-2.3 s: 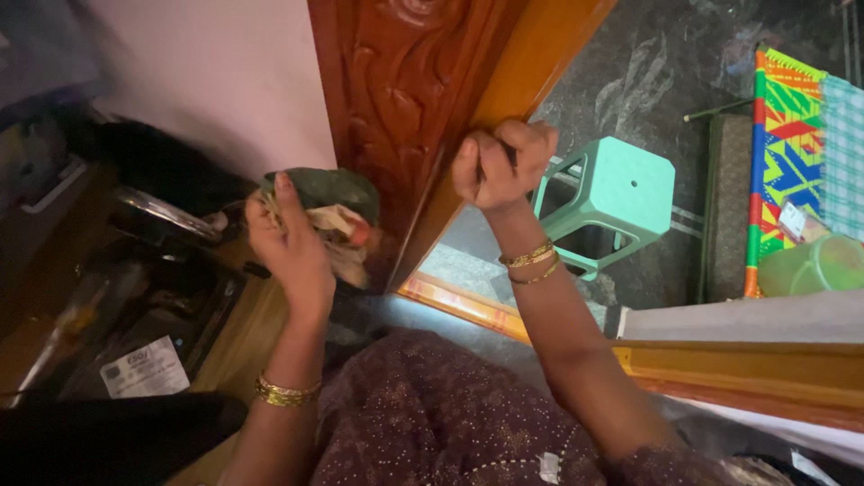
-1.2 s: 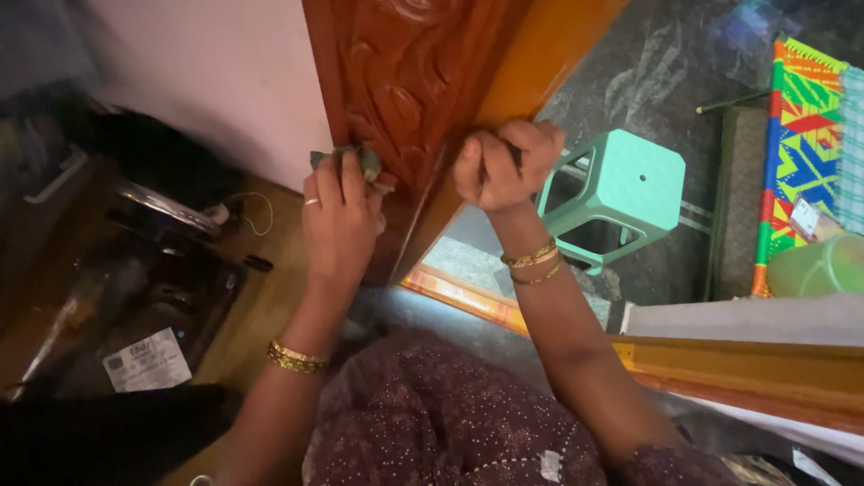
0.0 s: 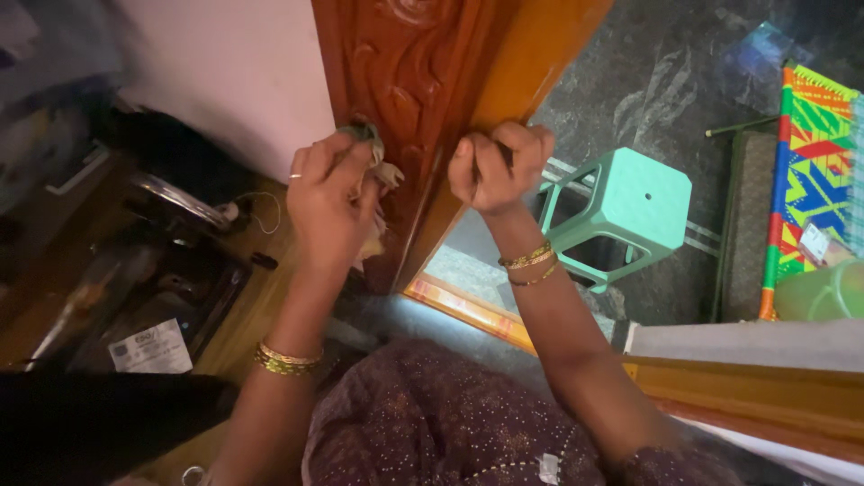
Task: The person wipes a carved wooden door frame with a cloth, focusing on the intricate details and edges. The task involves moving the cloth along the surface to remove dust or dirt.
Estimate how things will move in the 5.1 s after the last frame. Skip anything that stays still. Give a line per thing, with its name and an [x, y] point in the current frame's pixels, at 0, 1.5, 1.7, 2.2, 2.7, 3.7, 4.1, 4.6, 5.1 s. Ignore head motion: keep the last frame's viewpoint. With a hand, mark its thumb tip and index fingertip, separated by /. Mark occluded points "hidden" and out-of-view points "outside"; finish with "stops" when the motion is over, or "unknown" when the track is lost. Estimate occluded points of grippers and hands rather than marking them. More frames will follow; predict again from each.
green, beige and orange cloth: [371, 180] [395, 215] [399, 257] [399, 273] [404, 215] [388, 238] [357, 235] [365, 256] [357, 246]
left hand: [366, 177]/[367, 148] [395, 219]/[399, 195] [387, 237]/[375, 222] [368, 284]/[374, 268] [347, 295]/[337, 278] [299, 306]/[264, 276] stops
right hand: [464, 139]/[472, 137] [461, 133]/[469, 133] [441, 192]/[454, 177] [399, 300]/[400, 257] [389, 227]/[382, 214] [387, 240]/[393, 215] [356, 246]/[359, 210] [366, 250]/[362, 230] [362, 253]/[357, 232]

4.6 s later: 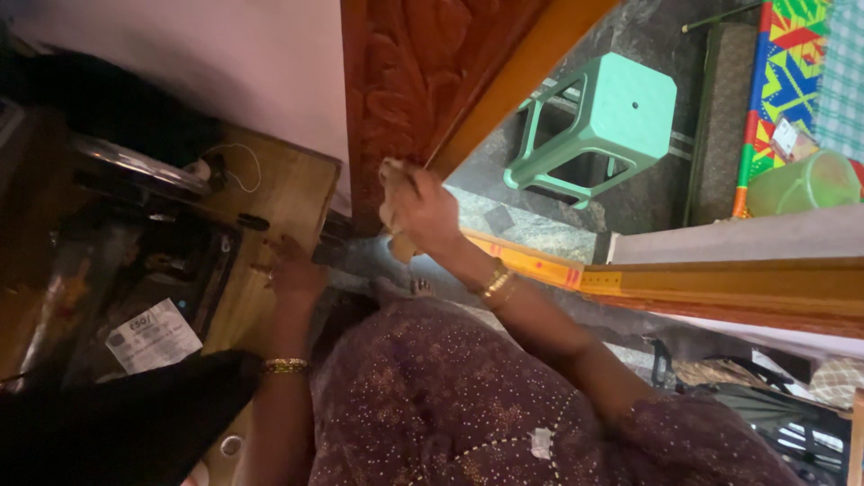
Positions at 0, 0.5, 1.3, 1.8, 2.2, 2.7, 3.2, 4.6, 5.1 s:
green, beige and orange cloth: [396, 203] [383, 191] [388, 199] [404, 201] [400, 201] [400, 200] [369, 190] [370, 125] [353, 195]
left hand: [328, 264]/[281, 233] [332, 267]/[283, 236] [336, 278]/[289, 242] [331, 275]/[286, 240] [329, 278]/[287, 239] [328, 276]/[289, 238] [326, 279]/[286, 242] [325, 270]/[287, 240] [357, 262]/[328, 228]
right hand: [395, 195]/[389, 173] [389, 199]/[380, 176] [397, 190]/[397, 189] [410, 190]/[408, 177] [403, 198]/[397, 186] [402, 210]/[397, 192] [377, 209]/[369, 194] [382, 149]/[376, 142] [374, 194]/[344, 175]

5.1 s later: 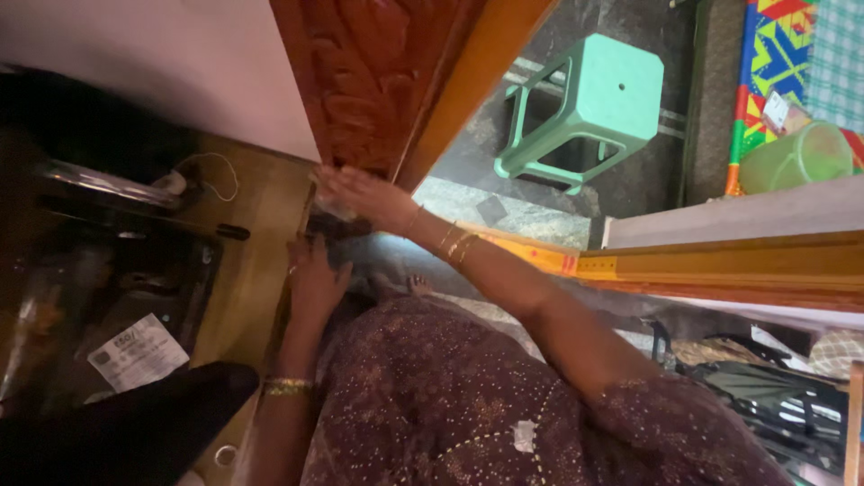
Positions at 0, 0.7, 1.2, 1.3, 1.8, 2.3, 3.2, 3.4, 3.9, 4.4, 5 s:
green, beige and orange cloth: [336, 201] outside [355, 136] [354, 160] [382, 218] [524, 280] [586, 346] [617, 341] [690, 367] outside [862, 208]
left hand: [348, 267]/[315, 236] [339, 113]/[288, 52] [339, 97]/[332, 36] [338, 95]/[333, 30] [335, 91]/[342, 31] [417, 185]/[406, 139] [574, 274]/[574, 271] [602, 258]/[604, 256] [695, 403]/[702, 402] [735, 348]/[748, 321] unknown
right hand: [358, 198]/[325, 181] [347, 6]/outside [319, 139]/[343, 83] [315, 174]/[346, 120] [380, 227]/[377, 185] [523, 316]/[517, 278] [671, 426]/[674, 422] [728, 447]/[722, 432] [755, 442]/[731, 359] outside [765, 222]/outside

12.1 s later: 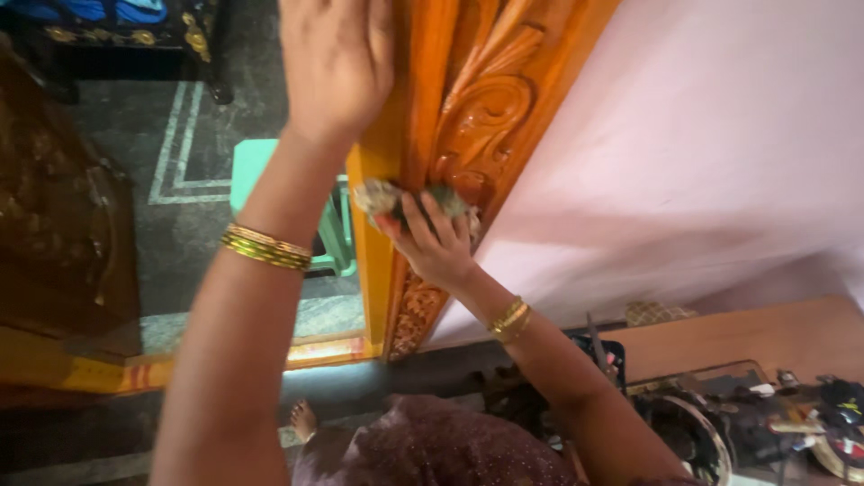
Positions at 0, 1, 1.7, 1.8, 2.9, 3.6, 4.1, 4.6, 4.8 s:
green, beige and orange cloth: [416, 207] [449, 222] [496, 218] [475, 230] [464, 219] [457, 222] [458, 207] [432, 204] [425, 190]
left hand: [379, 4]/outside [423, 107]/[414, 57] [428, 193]/[385, 106] [426, 204]/[381, 118] [439, 210]/[402, 142] [433, 209]/[396, 143] [430, 209]/[397, 148] [424, 207]/[394, 145] [420, 214]/[394, 145]
right hand: [385, 230]/[389, 214] [412, 238]/[414, 224] [497, 233]/[504, 220] [485, 235]/[496, 221] [472, 226]/[482, 204] [454, 219]/[478, 204] [465, 193]/[489, 187] [424, 190]/[436, 169] [429, 163]/[440, 143]

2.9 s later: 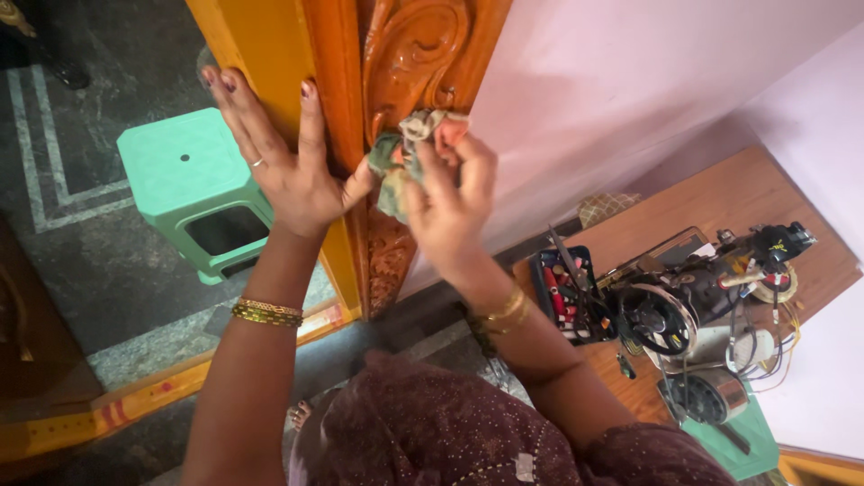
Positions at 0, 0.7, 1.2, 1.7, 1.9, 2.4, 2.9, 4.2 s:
green, beige and orange cloth: [408, 158] [401, 164] [396, 148] [365, 153] [351, 138] [353, 159] [401, 140] [428, 196]
left hand: [378, 154]/[309, 83] [370, 155]/[303, 86] [367, 156]/[306, 91] [359, 155]/[302, 88] [357, 165]/[302, 88] [359, 155]/[320, 94] [373, 169]/[329, 107] [325, 145]/[338, 116]
right hand: [418, 164]/[423, 136] [396, 161]/[418, 138] [400, 130]/[426, 116] [352, 137]/[358, 109] [348, 103]/[352, 76] [355, 118]/[350, 105] [418, 87]/[409, 78] [442, 156]/[453, 148]

